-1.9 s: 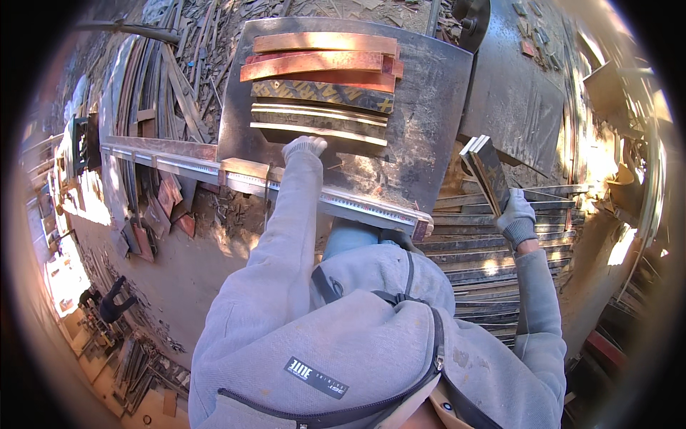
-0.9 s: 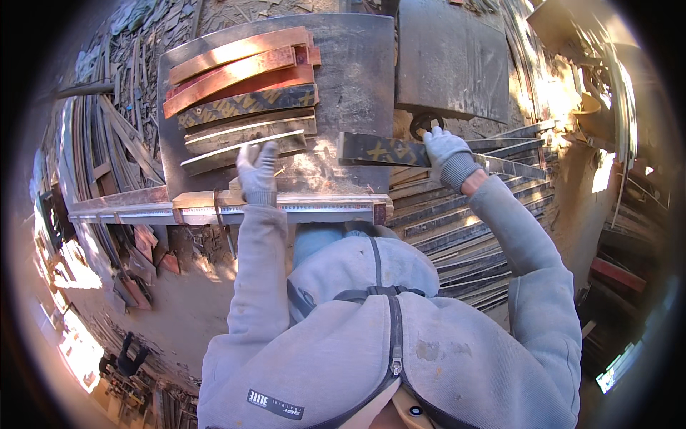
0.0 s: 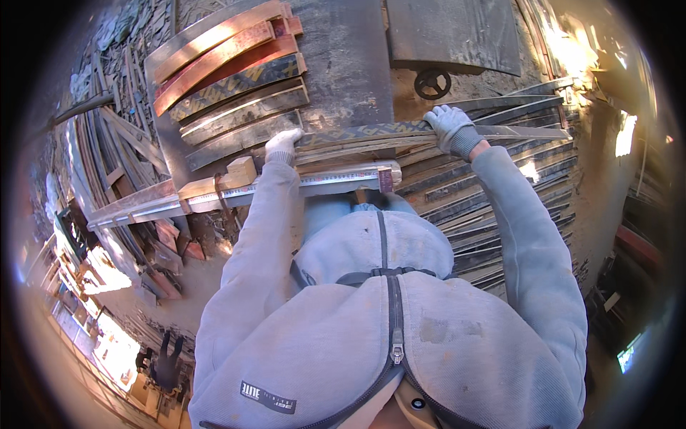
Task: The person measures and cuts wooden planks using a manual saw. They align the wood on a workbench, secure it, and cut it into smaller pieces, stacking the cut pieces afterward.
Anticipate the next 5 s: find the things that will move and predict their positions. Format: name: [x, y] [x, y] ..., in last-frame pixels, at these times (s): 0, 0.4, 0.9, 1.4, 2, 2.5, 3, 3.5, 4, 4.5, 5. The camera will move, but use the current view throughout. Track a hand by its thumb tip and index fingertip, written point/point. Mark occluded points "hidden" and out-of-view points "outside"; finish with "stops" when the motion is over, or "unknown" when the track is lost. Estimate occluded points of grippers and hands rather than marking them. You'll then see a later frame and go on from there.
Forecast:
bundle of black plywood strips with yellow lettering: [407, 137] [396, 147] [397, 149] [381, 153] [398, 156] [398, 151] [391, 145] [353, 133] [340, 135] [335, 131] [334, 151]
long black plywood offcut: hidden hidden hidden hidden hidden hidden hidden [492, 170] [489, 164] [499, 215] [478, 132]
sliding metal saw table with ruler fence: [322, 91] [322, 91] [322, 91] [322, 91] [322, 91] [319, 92] [323, 82] [318, 68] [318, 67] [316, 71] [318, 80]
left hand: [300, 130]/[301, 131] [299, 138]/[297, 138] [352, 161]/[352, 138] [329, 162]/[332, 147] [339, 165]/[339, 146] [333, 155]/[337, 144] [331, 145]/[331, 137] [329, 140]/[328, 131] [328, 136]/[326, 129] [326, 133]/[321, 125] [334, 152]/[328, 143]
right hand: [439, 131]/[431, 120] [435, 155]/[430, 136] [427, 147]/[421, 134] [416, 151]/[405, 130] [419, 159]/[418, 145] [423, 149]/[422, 138] [397, 176]/[406, 145] [447, 148]/[439, 129] [448, 139]/[440, 119] [481, 181]/[487, 162] [455, 131]/[448, 110]

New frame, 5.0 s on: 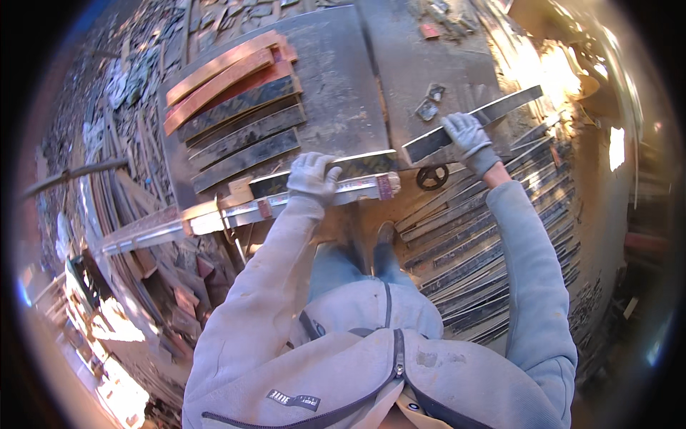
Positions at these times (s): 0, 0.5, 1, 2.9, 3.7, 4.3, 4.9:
bundle of black plywood strips with yellow lettering: [338, 169] [301, 163] [302, 162] [282, 57] [300, 62] [244, 130] [242, 126]
long black plywood offcut: [475, 120] [408, 43] stops
reddish-orange plank: [218, 86] [218, 86] [218, 86] [222, 105] stops
sliding metal saw table with ruler fence: [316, 102] [282, 103] stops
thin brown plywood strip: hidden [300, 179] [224, 245] hidden hidden hidden hidden
left hand: [337, 169]/[331, 161] [292, 186]/[284, 180] [202, 221]/[205, 233] [225, 126]/[220, 101] [238, 130]/[231, 117] [235, 143]/[241, 151] [230, 140]/[235, 148]
right hand: [456, 136]/[445, 115] [392, 133]/[396, 117] [387, 159]/[390, 160] [379, 64]/[371, 68] [395, 72]/[389, 74] [304, 106]/[314, 97] [305, 109]/[307, 103]

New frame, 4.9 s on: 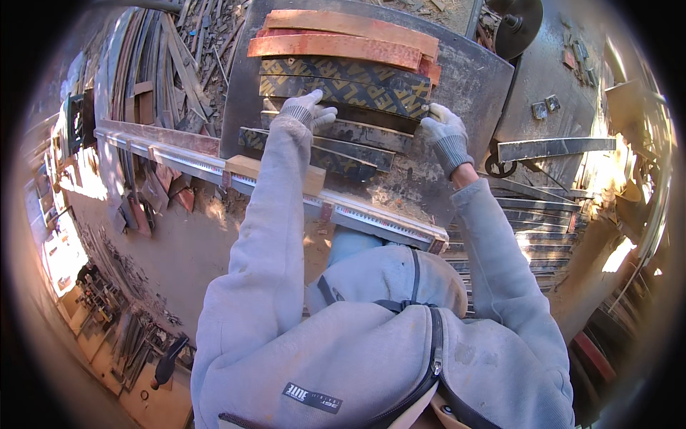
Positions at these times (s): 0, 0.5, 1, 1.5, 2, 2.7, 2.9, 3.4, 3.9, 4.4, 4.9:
bundle of black plywood strips with yellow lettering: [345, 93] [364, 92] stops
pair of dark plywood strips: [327, 157] [327, 157] [327, 157] [327, 157] [318, 153] [398, 179] [413, 182] [433, 217] [431, 217] [458, 225] [464, 229]
worn grey-brown plywood strips: [348, 131] [333, 130] [336, 125] [343, 119] [356, 120] stops
sliding metal saw table with ruler fence: [416, 150] [416, 150] [416, 150] [416, 150] [416, 150] [416, 150] [416, 150] [416, 150] [416, 150] [416, 150] [464, 133]
left hand: [316, 92]/[315, 99] [261, 130]/[245, 120] [270, 117]/[259, 112] [272, 105]/[258, 100] [252, 130]/[236, 124] [319, 159]/[306, 137] [343, 168]/[337, 138] [373, 200]/[380, 191] [369, 199]/[371, 181] [402, 245]/[418, 201] [400, 240]/[415, 201]
right hand: [425, 121]/[428, 110] [400, 148]/[414, 147] [407, 141]/[422, 137] [412, 134]/[424, 132] [384, 174]/[404, 157] [459, 208]/[466, 196] [464, 209]/[468, 184] [479, 234]/[478, 218] [474, 240]/[475, 219] [482, 246]/[485, 226] [553, 148]/[553, 139]

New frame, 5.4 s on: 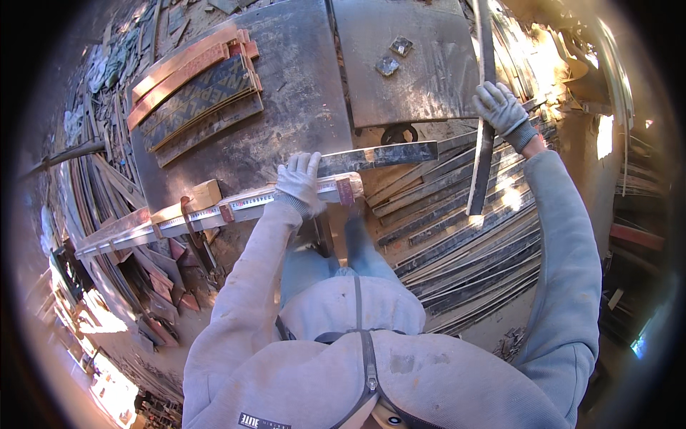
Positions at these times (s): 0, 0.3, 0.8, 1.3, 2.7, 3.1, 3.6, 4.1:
long black plywood offcut: [487, 113] [476, 133] [476, 108] stops
pair of dark plywood strips: [370, 158] [374, 150] [365, 146] [367, 143] [345, 140] [345, 150] stops
left hand: [323, 198]/[313, 152] [321, 191]/[314, 142] [321, 189]/[315, 142] [319, 182]/[312, 132] [331, 171]/[335, 154] [333, 185]/[316, 136] [323, 193]/[318, 143] [322, 188]/[318, 138]
right hand: [484, 107]/[476, 97] [470, 141]/[459, 128] [426, 151]/[426, 126] [423, 165]/[430, 141] [379, 121]/[378, 109] [372, 138]/[375, 138] [385, 154]/[382, 138] [385, 152]/[379, 132]

